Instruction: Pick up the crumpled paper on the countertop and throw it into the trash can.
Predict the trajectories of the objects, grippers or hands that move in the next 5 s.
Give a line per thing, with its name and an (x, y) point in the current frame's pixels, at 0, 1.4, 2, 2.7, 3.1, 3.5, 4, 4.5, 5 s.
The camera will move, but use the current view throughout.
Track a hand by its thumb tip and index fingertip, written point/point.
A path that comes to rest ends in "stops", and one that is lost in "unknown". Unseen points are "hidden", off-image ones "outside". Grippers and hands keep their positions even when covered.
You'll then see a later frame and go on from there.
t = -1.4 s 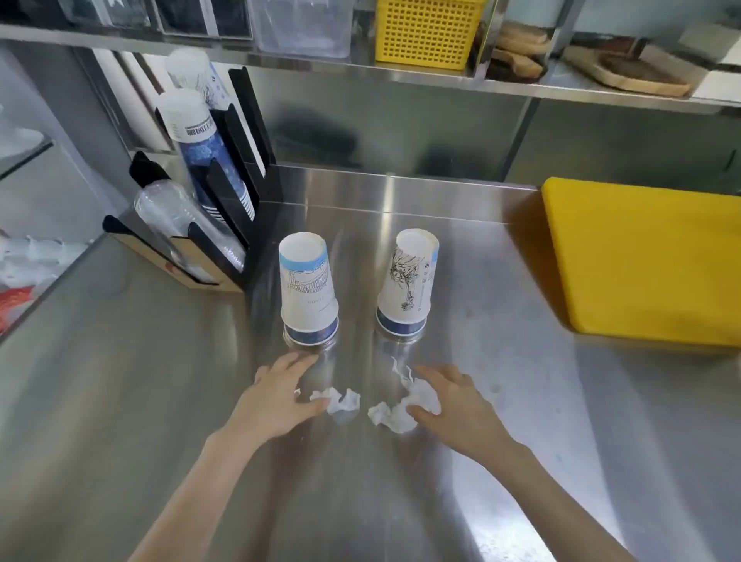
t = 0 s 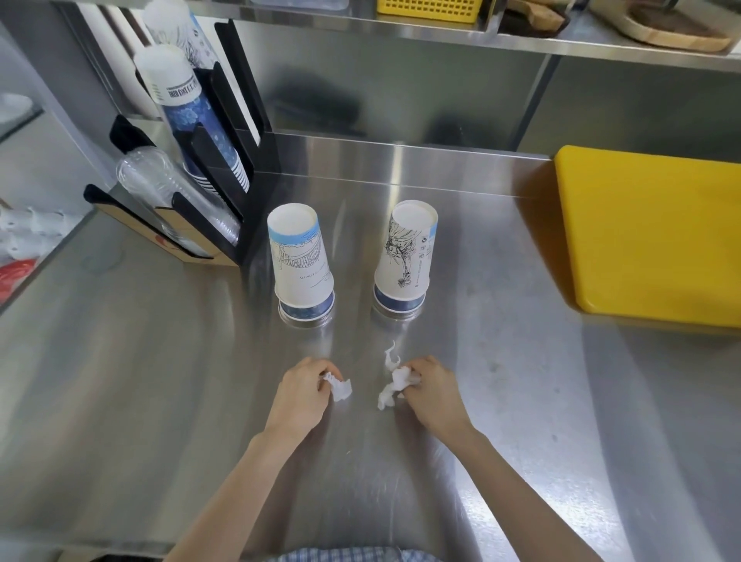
small crumpled white paper: (339, 388) outside outside outside outside outside outside hidden hidden
large crumpled white paper: (396, 382) outside outside outside outside outside outside outside outside
left hand: (316, 380)/(336, 379) outside outside outside outside outside outside outside outside
right hand: (410, 386)/(397, 388) outside outside outside outside outside outside outside outside

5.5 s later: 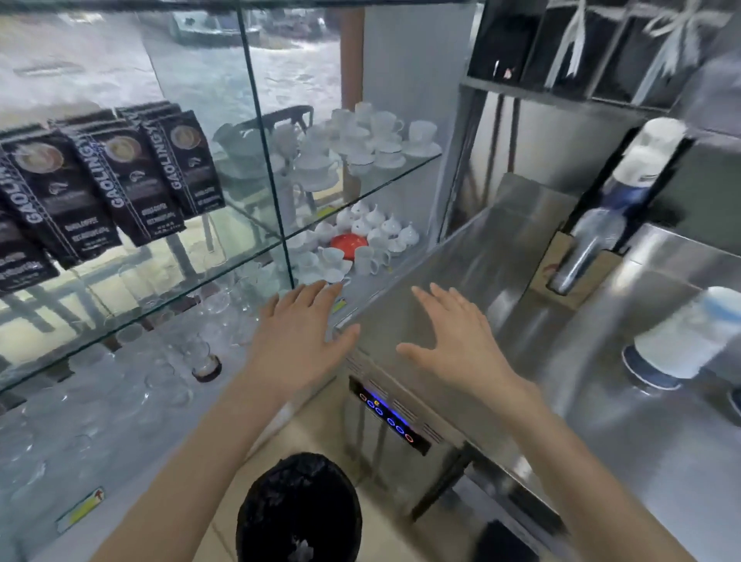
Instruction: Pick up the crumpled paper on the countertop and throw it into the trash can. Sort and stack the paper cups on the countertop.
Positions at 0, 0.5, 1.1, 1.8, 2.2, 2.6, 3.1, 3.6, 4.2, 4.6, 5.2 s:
white paper cup with light blue band: (689, 336) (689, 336) (689, 336) (689, 332) (727, 303) outside (686, 399) (666, 406) (656, 413) stops
left hand: (368, 325)/(350, 272) (638, 312)/(613, 259) outside (721, 322)/(699, 294) outside outside (732, 402)/(716, 360) (725, 412)/(698, 364) outside outside outside
right hand: (400, 337)/(419, 275) (667, 338)/(695, 279) outside (724, 317)/outside outside outside (726, 398)/outside (709, 410)/(735, 376) outside outside outside

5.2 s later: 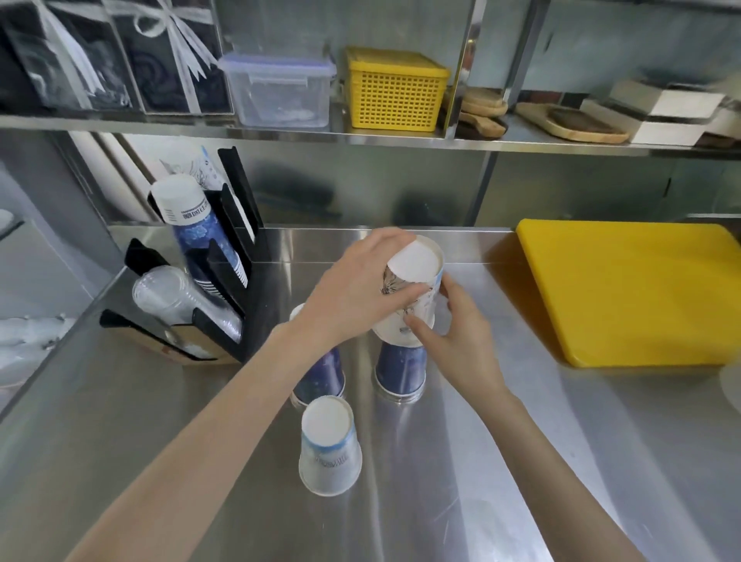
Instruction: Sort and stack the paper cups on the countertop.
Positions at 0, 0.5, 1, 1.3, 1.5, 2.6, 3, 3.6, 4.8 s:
white paper cup with tree drawing: (409, 290) (333, 393) (308, 444) (291, 439) stops
dark blue paper cup: (318, 371) (318, 371) (318, 371) (318, 371) (318, 371) (308, 314) (340, 301) (411, 424) (416, 448)
dark blue paper cup: (401, 367) (401, 367) (401, 367) (401, 367) (401, 367) (401, 367) (401, 367) (401, 367) (407, 340)
left hand: (426, 285)/(415, 234) (357, 388)/(342, 316) (319, 438)/(309, 388) (303, 439)/(291, 384) (294, 396)/(280, 360) (312, 310)/(292, 273) (344, 302)/(317, 250) (420, 423)/(391, 377) (408, 357)/(383, 330)
right hand: (401, 312)/(428, 265) (338, 420)/(348, 365) (308, 468)/(318, 416) (296, 464)/(308, 411) (320, 433)/(324, 391) (324, 307)/(326, 269) (368, 289)/(369, 249) (441, 408)/(431, 376) (404, 334)/(418, 288)

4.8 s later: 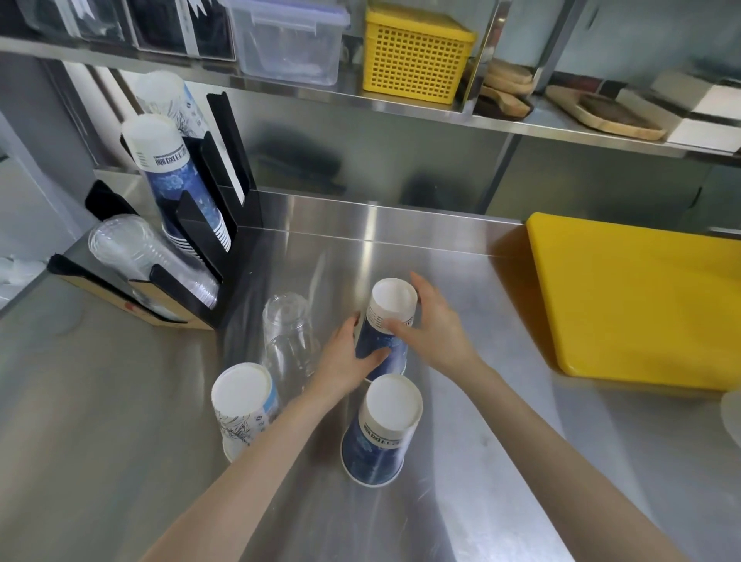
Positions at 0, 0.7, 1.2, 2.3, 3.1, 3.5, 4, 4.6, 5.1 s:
dark blue paper cup: (387, 327) (390, 314) (397, 276) (385, 252) (424, 336) (389, 405) (384, 428) stops
left hand: (387, 346)/(365, 313) (394, 324)/(374, 287) (401, 283)/(373, 245) (387, 263)/(359, 223) (426, 352)/(396, 287) (392, 426)/(378, 364) (384, 457)/(369, 392) (370, 363)/(353, 332) (386, 346)/(368, 312)
right hand: (384, 320)/(408, 272) (392, 300)/(416, 257) (372, 346)/(403, 295) (418, 345)/(442, 314) (451, 340)/(467, 260) (404, 415)/(422, 363) (402, 438)/(408, 392) (408, 353)/(418, 321) (394, 337)/(404, 309)

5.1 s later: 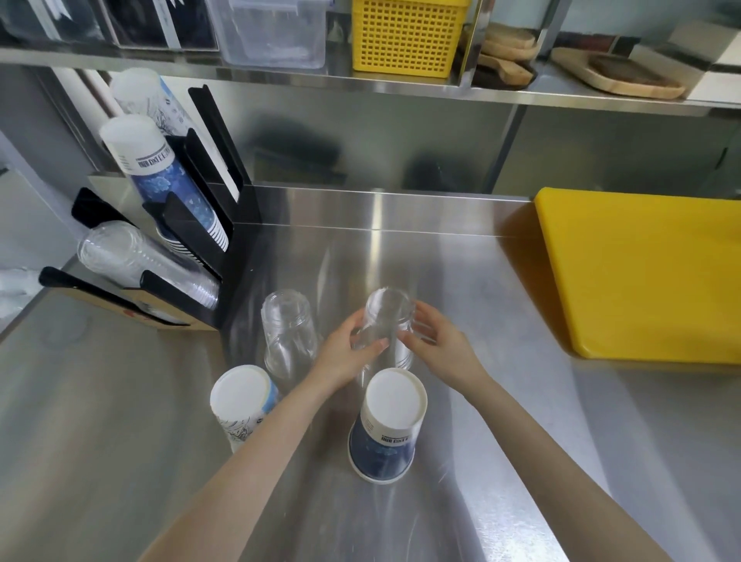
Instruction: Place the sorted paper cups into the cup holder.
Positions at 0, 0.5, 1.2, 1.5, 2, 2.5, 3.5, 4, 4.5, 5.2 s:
clear plastic cup: (289, 334) (289, 334) (289, 334) (289, 334) (284, 324) (291, 312) (68, 244) outside (34, 225) (54, 257)
clear plastic cup: (387, 331) (292, 267) (257, 310) (266, 319) (274, 311) (284, 301) (72, 226) outside (58, 217) (92, 253)
left hand: (388, 339)/(369, 304) (313, 262)/(293, 214) (272, 328)/(261, 292) (282, 337)/(272, 302) (299, 359)/(277, 306) (303, 344)/(290, 311) (152, 287)/(95, 207) (55, 262)/(23, 194) (99, 272)/(87, 225) (82, 268)/(83, 216)
right hand: (396, 330)/(406, 299) (335, 239)/(333, 208) (289, 307)/(299, 279) (295, 323)/(302, 291) (293, 340)/(289, 259) (287, 316)/(279, 259) (68, 244)/(82, 83) outside (29, 222)/(53, 139) (101, 271)/(101, 216)

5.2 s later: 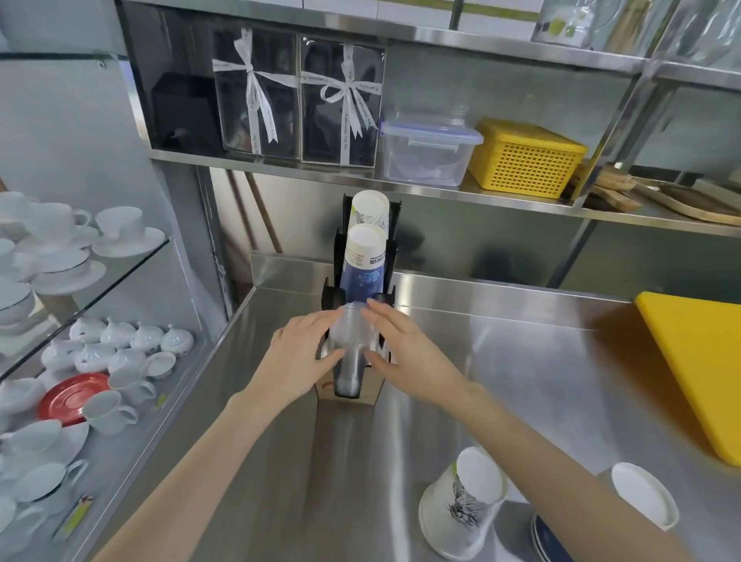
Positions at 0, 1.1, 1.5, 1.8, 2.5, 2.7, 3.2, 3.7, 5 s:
white paper cup with tree drawing: (463, 504) (463, 504) (466, 499) (465, 501) (486, 379) (481, 320) (428, 201) (378, 149) (370, 207)
left hand: (344, 346)/(345, 303) (450, 501)/(424, 416) (472, 559)/(439, 466) (467, 553)/(437, 488) (490, 431)/(455, 358) (476, 370)/(447, 298) (424, 258)/(400, 185) (374, 192)/(358, 137) (364, 206)/(361, 182)
right hand: (364, 350)/(362, 304) (469, 498)/(469, 420) (477, 522)/(473, 450) (481, 523)/(474, 453) (517, 386)/(512, 325) (514, 323)/(512, 260) (456, 193)/(455, 136) (389, 137)/(389, 98) (382, 215)/(377, 180)

